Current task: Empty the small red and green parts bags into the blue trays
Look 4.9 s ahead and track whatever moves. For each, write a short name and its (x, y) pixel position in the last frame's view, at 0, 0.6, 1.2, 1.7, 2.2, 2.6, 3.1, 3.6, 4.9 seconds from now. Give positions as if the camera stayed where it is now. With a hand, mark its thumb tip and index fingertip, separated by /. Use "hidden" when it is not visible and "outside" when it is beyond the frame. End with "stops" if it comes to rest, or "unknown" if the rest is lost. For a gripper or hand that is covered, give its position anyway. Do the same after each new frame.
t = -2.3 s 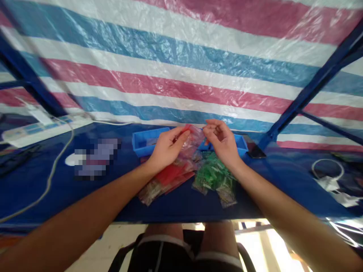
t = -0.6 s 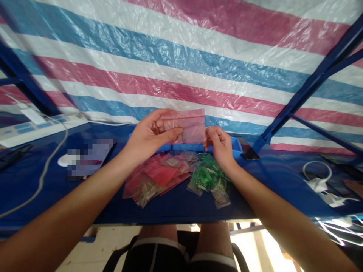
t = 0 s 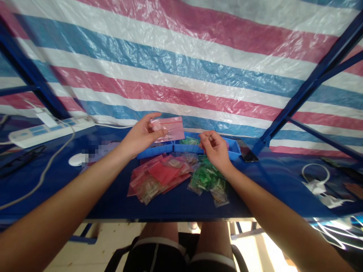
small red zip bag: (169, 129) (195, 135) (212, 142) (228, 147) stops
left hand: (170, 132)/(163, 115) (190, 136)/(194, 124) (215, 136)/(219, 127) (186, 142)/(189, 140) (182, 131)/(187, 132) (185, 139)/(190, 127) (190, 142)/(192, 132) (190, 138)/(190, 137) (188, 135)/(186, 126)
right hand: (202, 136)/(201, 139) (209, 131)/(207, 134) (199, 149)/(194, 142) (172, 185)/(164, 172) (195, 141)/(192, 144) (193, 144)/(191, 146) (199, 136)/(197, 145) (195, 142)/(196, 144) (194, 143)/(194, 142)

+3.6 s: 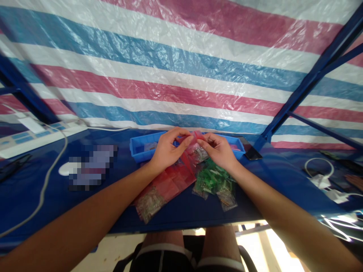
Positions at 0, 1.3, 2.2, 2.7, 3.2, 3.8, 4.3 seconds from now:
small red zip bag: (190, 141) (184, 139) (180, 133) (185, 137) (186, 138) (187, 141) (189, 145)
small red bag of metal parts: (197, 152) (196, 155) (197, 156) (192, 164) stops
left hand: (193, 139)/(193, 137) (191, 135)/(188, 125) (180, 125)/(174, 116) (184, 129)/(180, 119) (186, 133)/(183, 121) (188, 137)/(186, 124) (191, 141)/(193, 130)
right hand: (198, 142)/(199, 144) (197, 143)/(197, 142) (200, 142)/(199, 143) (201, 140)/(201, 137) (200, 138)/(202, 137) (197, 144)/(195, 140) (197, 146)/(194, 143)

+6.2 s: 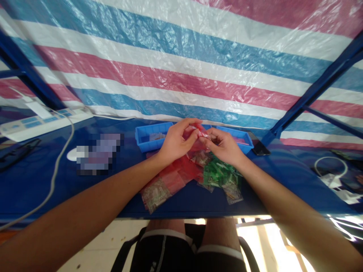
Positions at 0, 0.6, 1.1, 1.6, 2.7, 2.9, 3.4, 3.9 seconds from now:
small red zip bag: (196, 136) (187, 125) (189, 125) (195, 128) (200, 125) (200, 129) (201, 130) (231, 114)
small red bag of metal parts: (199, 157) (197, 153) (191, 155) (201, 155) stops
left hand: (197, 132)/(202, 123) (183, 116)/(178, 106) (185, 117)/(180, 106) (191, 117)/(185, 106) (195, 122)/(187, 108) (196, 121)/(189, 109) (197, 123)/(191, 113) (199, 127)/(195, 118)
right hand: (200, 141)/(202, 141) (191, 167)/(190, 144) (189, 163)/(185, 164) (204, 134)/(213, 114) (210, 128)/(212, 122) (211, 130)/(212, 119) (211, 129)/(212, 125) (243, 109)/(245, 106)

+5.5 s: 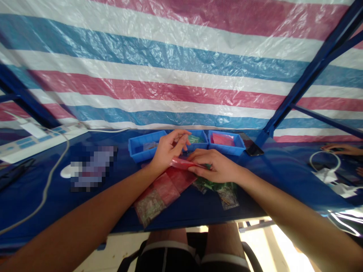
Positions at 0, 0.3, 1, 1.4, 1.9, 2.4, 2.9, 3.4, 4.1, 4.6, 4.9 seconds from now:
small red bag of metal parts: (184, 163) (199, 143) (197, 149) (199, 146) (197, 147) (195, 146) (197, 146) (202, 139) (196, 142) (199, 142) (202, 141)
left hand: (189, 137)/(191, 135) (191, 141)/(194, 136) (196, 144)/(192, 122) (199, 148)/(197, 134) (197, 145)/(197, 145) (194, 140)/(191, 142) (196, 141)/(193, 145) (197, 145)/(197, 141) (194, 141)/(194, 144) (191, 137)/(191, 135) (194, 140)/(195, 136)

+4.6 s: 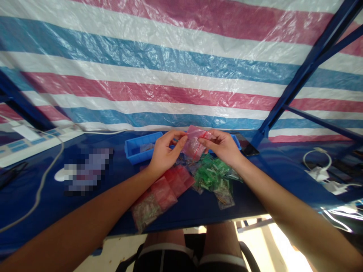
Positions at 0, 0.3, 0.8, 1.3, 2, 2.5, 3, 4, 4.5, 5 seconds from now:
small red bag of metal parts: (195, 143) (198, 142) (195, 139) (190, 144) (190, 146) (191, 152) (190, 152) (196, 144) (193, 148) (194, 155)
left hand: (187, 138)/(188, 136) (190, 141)/(191, 137) (197, 152)/(198, 142) (191, 144)/(192, 145) (192, 145)/(192, 145) (195, 149)/(197, 145) (194, 147)/(196, 143) (199, 153)/(199, 141) (193, 144)/(195, 144) (197, 150)/(199, 151)
right hand: (199, 142)/(201, 141) (200, 139)/(203, 139) (199, 142)/(201, 143) (201, 140)/(199, 141) (197, 146)/(197, 148) (195, 151)/(197, 154) (196, 146)/(198, 135) (200, 142)/(197, 141) (205, 135)/(203, 137) (199, 143)/(198, 146)

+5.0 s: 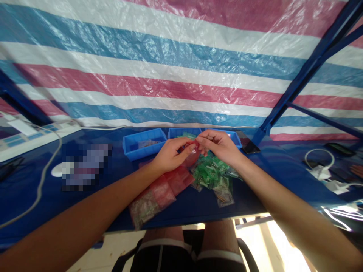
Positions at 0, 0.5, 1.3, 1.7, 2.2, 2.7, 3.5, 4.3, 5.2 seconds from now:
left hand: (196, 147)/(198, 149) (197, 151)/(198, 153) (200, 155)/(197, 159) (198, 154)/(192, 159) (195, 148)/(193, 149) (196, 150)/(198, 146) (197, 151)/(199, 149) (198, 152)/(199, 151) (196, 151)/(199, 140)
right hand: (198, 140)/(197, 143) (196, 144)/(197, 146) (194, 151)/(200, 151) (194, 152)/(202, 150) (194, 148)/(195, 146) (194, 149)/(190, 146) (194, 151)/(199, 153) (194, 153)/(202, 155) (194, 150)/(202, 155)

